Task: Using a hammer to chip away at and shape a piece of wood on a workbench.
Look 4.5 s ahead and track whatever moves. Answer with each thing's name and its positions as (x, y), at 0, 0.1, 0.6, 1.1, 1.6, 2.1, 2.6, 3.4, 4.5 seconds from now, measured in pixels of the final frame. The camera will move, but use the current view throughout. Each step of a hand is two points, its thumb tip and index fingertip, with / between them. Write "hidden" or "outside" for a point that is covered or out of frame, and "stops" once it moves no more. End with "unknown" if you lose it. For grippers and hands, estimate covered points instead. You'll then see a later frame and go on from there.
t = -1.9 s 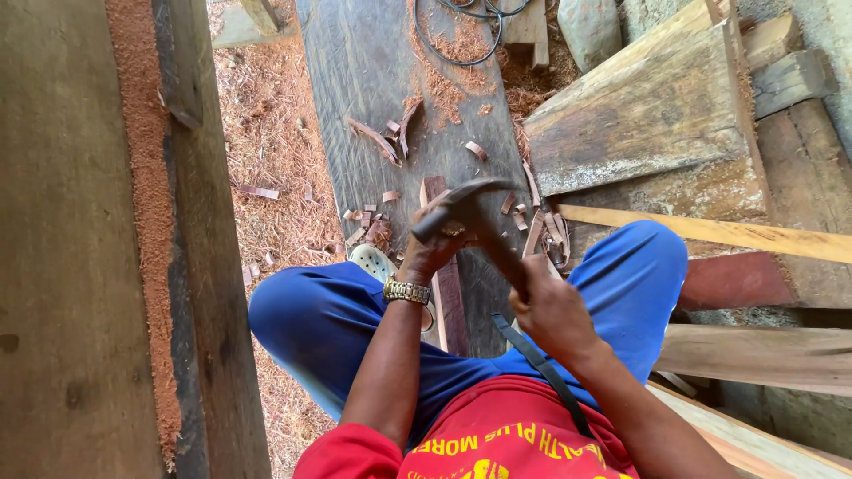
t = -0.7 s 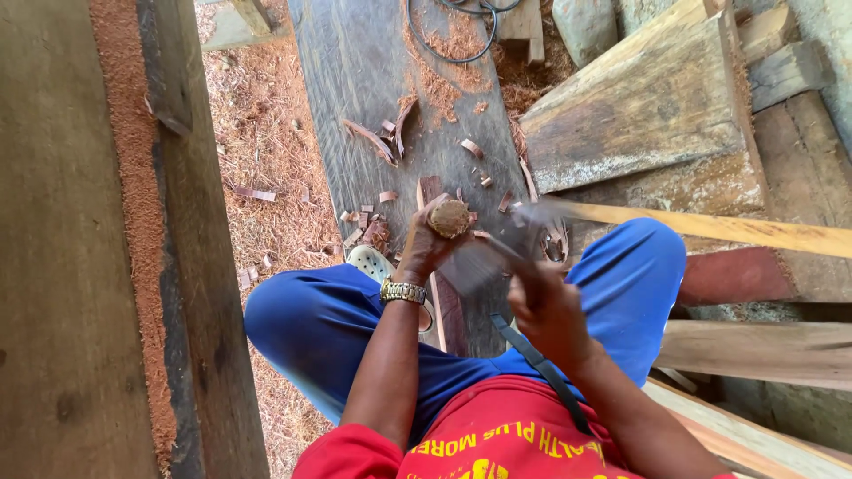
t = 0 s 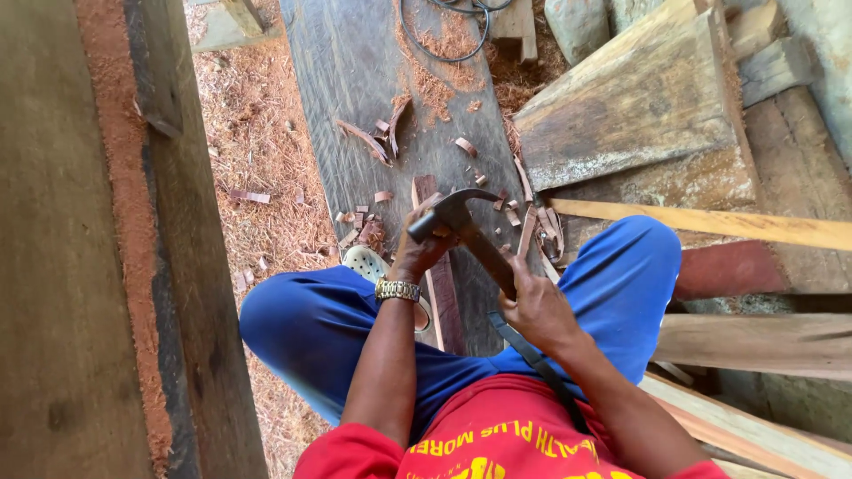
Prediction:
claw hammer: (473, 238) (470, 239) (494, 238) (495, 241) (489, 243) (473, 248) (457, 242) (517, 248) (468, 245)
wooden-handled chisel: (442, 228) (438, 229) (430, 207) (418, 212) (420, 214) (417, 213) (426, 237) (437, 221) (436, 238)
left hand: (462, 230)/(458, 204) (458, 227)/(458, 210) (463, 218)/(449, 196) (448, 216)/(438, 208) (447, 233)/(428, 205) (446, 232)/(436, 209) (455, 239)/(446, 229) (464, 229)/(453, 204) (463, 235)/(458, 211)
right hand: (502, 292)/(508, 252) (499, 293)/(507, 259) (516, 295)/(533, 284) (516, 299)/(532, 285) (514, 302)/(529, 289) (504, 304)/(516, 283) (496, 302)/(512, 270) (511, 300)/(539, 276) (497, 306)/(512, 284)

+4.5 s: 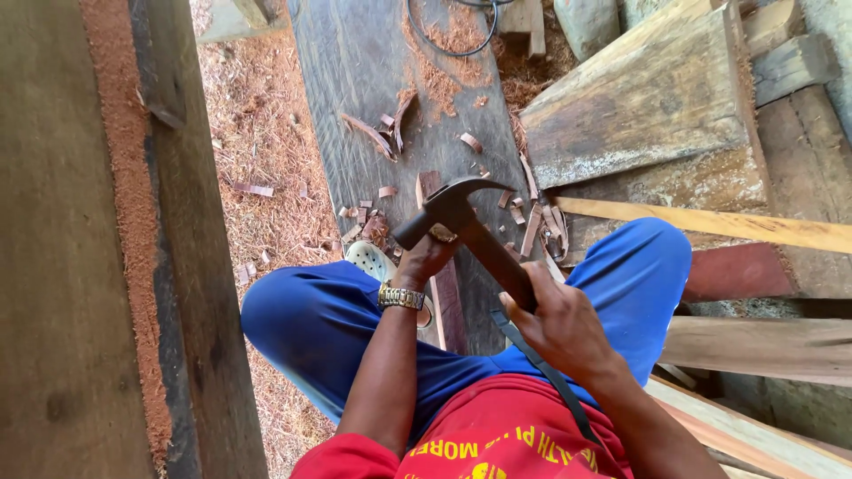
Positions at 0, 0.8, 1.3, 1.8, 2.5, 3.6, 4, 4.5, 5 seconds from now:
claw hammer: (477, 237) (605, 291) (498, 227) (477, 238) (490, 228) (463, 213) (469, 216) (491, 219) (573, 216)
wooden-handled chisel: (442, 229) (451, 218) (451, 230) (427, 207) (420, 198) (430, 202) (437, 207) (435, 191) (446, 188)
left hand: (470, 227)/(466, 203) (480, 229)/(460, 199) (469, 230)/(459, 208) (455, 221)/(454, 211) (447, 209)/(435, 189) (463, 201)/(450, 202) (469, 202)/(454, 192) (432, 184)/(444, 176) (471, 195)/(457, 189)
right hand: (504, 299)/(519, 277) (531, 290)/(551, 280) (510, 294)/(532, 279) (505, 292)/(520, 274) (509, 288)/(525, 273) (500, 269)/(515, 244) (513, 266)/(522, 248) (507, 263)/(520, 238) (532, 247)/(560, 221)

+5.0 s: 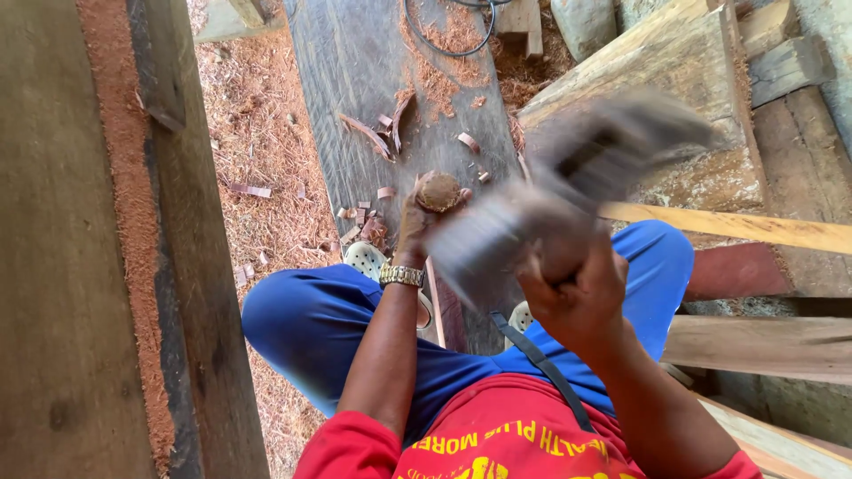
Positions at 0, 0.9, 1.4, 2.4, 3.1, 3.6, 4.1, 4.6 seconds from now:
claw hammer: (562, 220) (466, 220) (536, 243) (469, 209) (475, 235) (529, 251) (525, 249) (527, 259)
wooden-handled chisel: (438, 193) (434, 211) (433, 197) (430, 207) (428, 206) (389, 225) (382, 204) (415, 223)
left hand: (463, 199)/(449, 193) (451, 205)/(445, 186) (463, 198)/(450, 192) (451, 206)/(443, 196) (453, 217)/(445, 197) (411, 208)/(397, 204) (415, 195)/(404, 196) (447, 222)/(432, 212)
right hand: (522, 251)/(549, 225) (502, 271)/(512, 251) (513, 265)/(525, 238) (492, 269)/(506, 253) (489, 291)/(502, 262) (527, 312)/(540, 302) (522, 311)/(539, 301) (521, 318)/(539, 297)

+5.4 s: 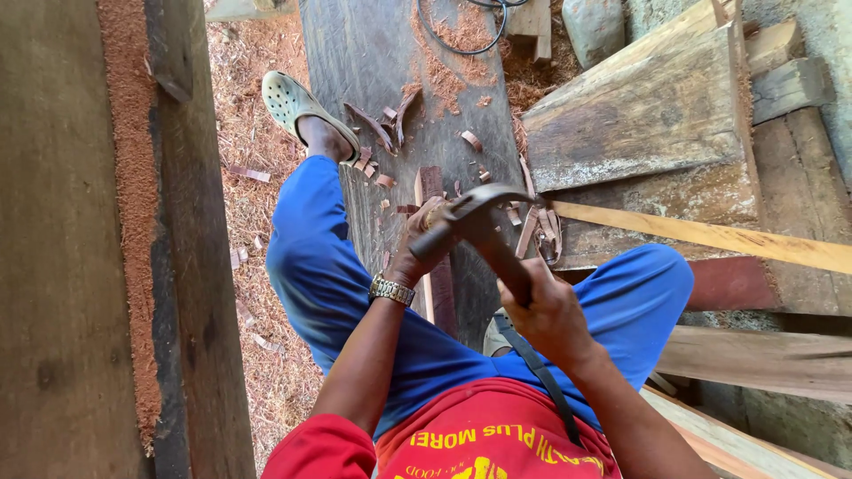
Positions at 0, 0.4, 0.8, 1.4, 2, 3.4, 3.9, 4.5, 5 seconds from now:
claw hammer: (489, 243) (529, 242) (474, 255) (476, 252) (495, 239) (472, 220) (462, 224) (471, 235) (484, 229)
wooden-handled chisel: (438, 218) (443, 218) (438, 238) (438, 233) (415, 214) (429, 213) (429, 218) (437, 223) (411, 201)
left hand: (463, 238)/(457, 213) (464, 236)/(452, 211) (458, 244)/(453, 217) (453, 237)/(449, 229) (445, 210)/(438, 208) (448, 221)/(441, 207) (443, 218)/(438, 200) (448, 208)/(447, 191) (431, 200)/(430, 198)
right hand: (505, 286)/(525, 271) (512, 299)/(537, 282) (505, 303)/(517, 284) (499, 308)/(511, 288) (507, 295)/(524, 283) (508, 276)/(518, 249) (498, 279)/(508, 254) (496, 280)/(510, 246) (498, 286)/(511, 264)

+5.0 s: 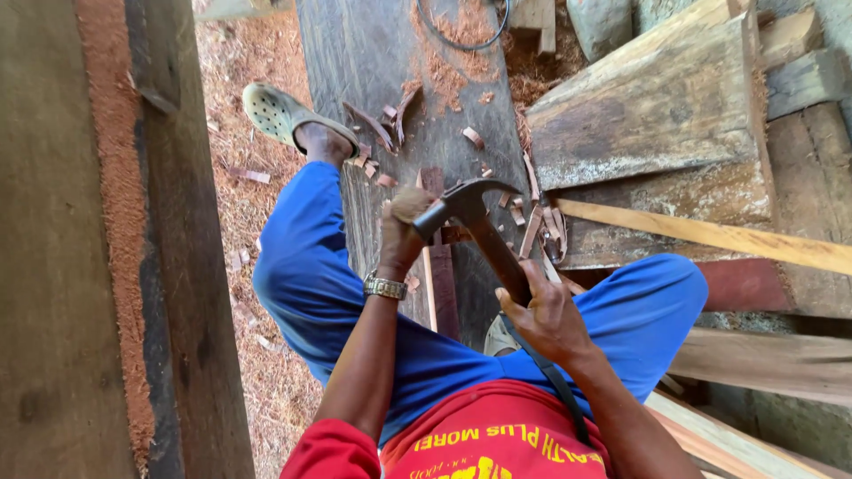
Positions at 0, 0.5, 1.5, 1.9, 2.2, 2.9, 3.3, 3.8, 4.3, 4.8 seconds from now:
claw hammer: (486, 236) (490, 241) (470, 247) (526, 261) (468, 244) (490, 235) (488, 231) (468, 226) (576, 264) (550, 214)
wooden-handled chisel: (411, 205) (444, 237) (439, 235) (439, 225) (429, 229) (412, 210) (424, 196) (436, 213) (443, 202) (441, 201)
left hand: (432, 204)/(431, 202) (454, 235)/(445, 220) (457, 233)/(454, 218) (465, 230)/(453, 220) (442, 228)/(437, 221) (434, 218)/(433, 205) (447, 206)/(442, 189) (458, 212)/(451, 198) (467, 208)/(453, 192) (466, 208)/(452, 192)
right hand: (499, 295)/(513, 272) (502, 295)/(521, 279) (499, 301)/(512, 265) (501, 288)/(525, 278) (490, 299)/(505, 256) (497, 294)/(513, 274) (497, 290)/(514, 269) (494, 270)/(507, 259) (505, 265)/(522, 251) (506, 260)/(532, 246)

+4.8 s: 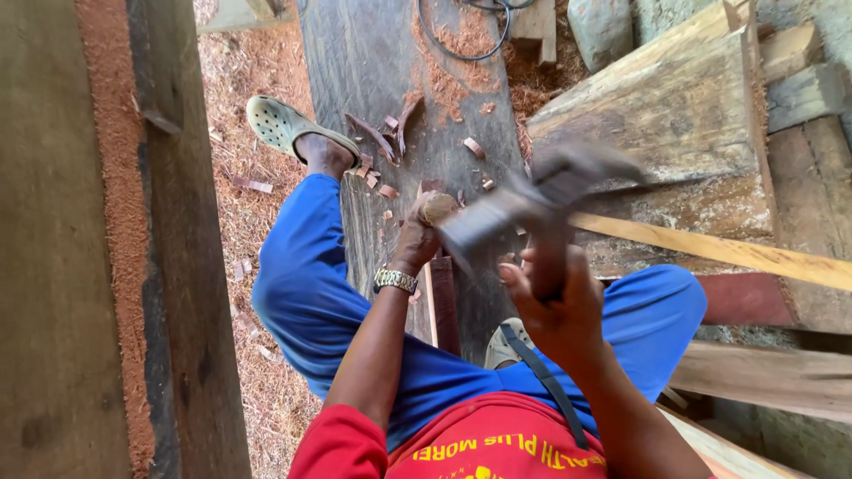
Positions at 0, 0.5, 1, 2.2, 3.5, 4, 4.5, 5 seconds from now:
claw hammer: (546, 226) (476, 230) (474, 240) (476, 241) (471, 251) (473, 249) (493, 249) (483, 249)
wooden-handled chisel: (438, 210) (439, 220) (437, 228) (421, 223) (438, 239) (443, 240) (374, 220) (423, 217)
left hand: (464, 217)/(449, 202) (452, 220)/(448, 201) (456, 233)/(445, 213) (449, 237)/(436, 215) (461, 246)/(454, 221) (468, 240)/(458, 226) (388, 204)/(382, 204) (453, 234)/(442, 215)
right hand: (502, 272)/(528, 258) (491, 296)/(506, 271) (488, 297)/(505, 265) (489, 292)/(503, 276) (498, 302)/(506, 275) (504, 293)/(516, 277) (501, 303)/(515, 276) (496, 307)/(512, 291)

